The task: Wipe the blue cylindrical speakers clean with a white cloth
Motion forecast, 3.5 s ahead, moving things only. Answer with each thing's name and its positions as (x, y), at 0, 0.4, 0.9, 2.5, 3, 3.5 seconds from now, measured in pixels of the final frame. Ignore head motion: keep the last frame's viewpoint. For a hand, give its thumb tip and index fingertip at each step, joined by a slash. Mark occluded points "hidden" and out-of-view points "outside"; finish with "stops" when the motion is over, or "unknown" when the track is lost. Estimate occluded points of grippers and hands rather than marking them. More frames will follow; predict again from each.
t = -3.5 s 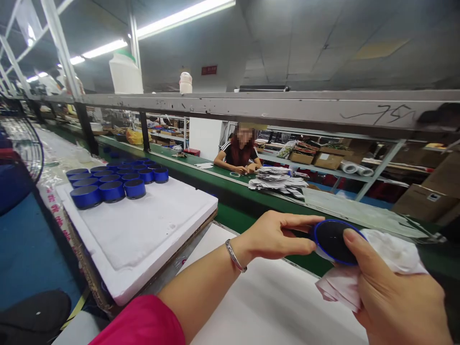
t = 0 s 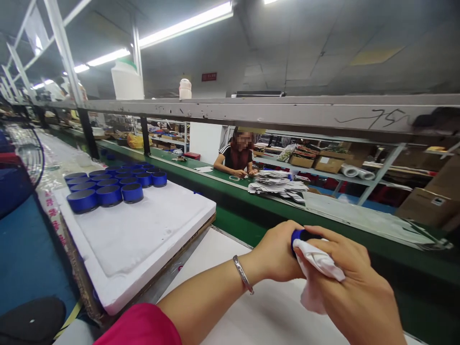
blue cylindrical speaker: (302, 241) (320, 257) (333, 257) (319, 260) (323, 247) (332, 255)
white cloth: (316, 269) (351, 276) (368, 272) (347, 268) (386, 281) (366, 247)
left hand: (315, 284)/(308, 242) (331, 302)/(328, 246) (329, 283)/(327, 228) (330, 295)/(337, 255) (323, 253)/(322, 234) (351, 276)/(331, 233)
right hand: (302, 249)/(296, 247) (327, 230)/(346, 242) (330, 225)/(363, 241) (328, 233)/(331, 235) (386, 246)/(398, 257) (339, 228)/(333, 230)

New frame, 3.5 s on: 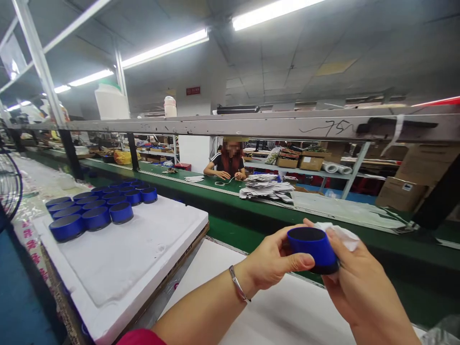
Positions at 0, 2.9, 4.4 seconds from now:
blue cylindrical speaker: (313, 249) (301, 249) (306, 251)
white cloth: (339, 238) (331, 246) hidden
left hand: (326, 266)/(311, 229) (283, 218)/(304, 235) (317, 280)/(295, 224)
right hand: (314, 224)/(314, 226) (316, 231)/(320, 238) unknown

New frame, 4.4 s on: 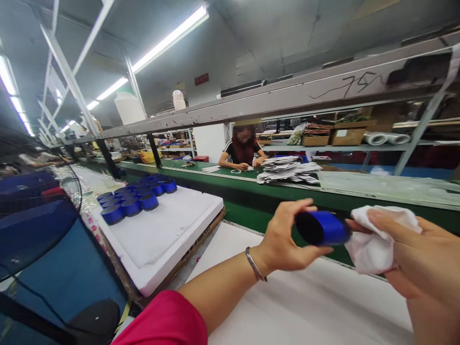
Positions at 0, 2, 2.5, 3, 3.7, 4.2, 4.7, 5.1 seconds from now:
blue cylindrical speaker: (149, 201) hidden (174, 194) (306, 213) (293, 228) (285, 212) (278, 206) (279, 207)
white cloth: hidden hidden hidden (372, 234) (320, 244) (345, 246) (344, 253) (324, 255)
left hand: (335, 257)/(309, 202) (159, 198)/(151, 192) (189, 198)/(181, 184) (330, 241)/(305, 199) (322, 255)/(313, 227) (321, 234)/(301, 203) (311, 227)/(289, 195) (301, 224)/(293, 194)

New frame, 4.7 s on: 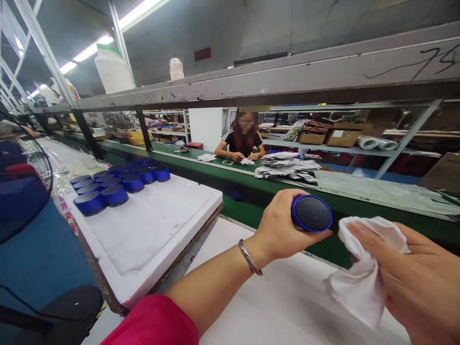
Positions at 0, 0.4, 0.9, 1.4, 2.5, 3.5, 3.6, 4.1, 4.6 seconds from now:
blue cylindrical speaker: (310, 215) (316, 218) (317, 223) (319, 223) (316, 222) (316, 222) stops
white cloth: (365, 268) (346, 270) (357, 267) (354, 267) (345, 264) (347, 267) (348, 267) (350, 270) (352, 269)
left hand: (329, 236)/(308, 197) (318, 231)/(315, 197) (324, 240)/(316, 206) (323, 240)/(317, 203) (322, 239)/(315, 205) (321, 241)/(314, 206) (322, 241)/(314, 206) (323, 245)/(316, 208) (325, 245)/(317, 208)
right hand: (333, 226)/(348, 227) (315, 237)/(333, 229) (331, 233)/(342, 234) (326, 243)/(337, 229) (322, 247)/(333, 227) (321, 245)/(333, 229) (320, 245)/(332, 227) (323, 251)/(332, 231) (325, 253)/(333, 230)

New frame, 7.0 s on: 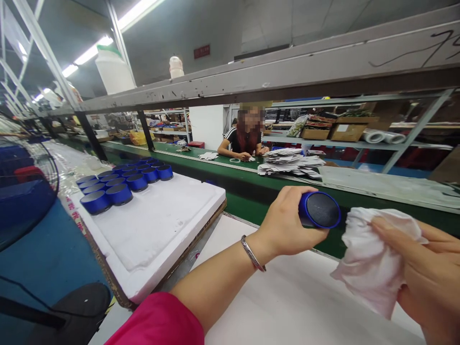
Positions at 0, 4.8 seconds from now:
blue cylindrical speaker: (319, 211) (305, 224)
white cloth: (374, 257) (321, 322)
left hand: (334, 229)/(317, 195) (341, 263)/(308, 221)
right hand: (352, 218)/(365, 214) (352, 330)/(353, 290)

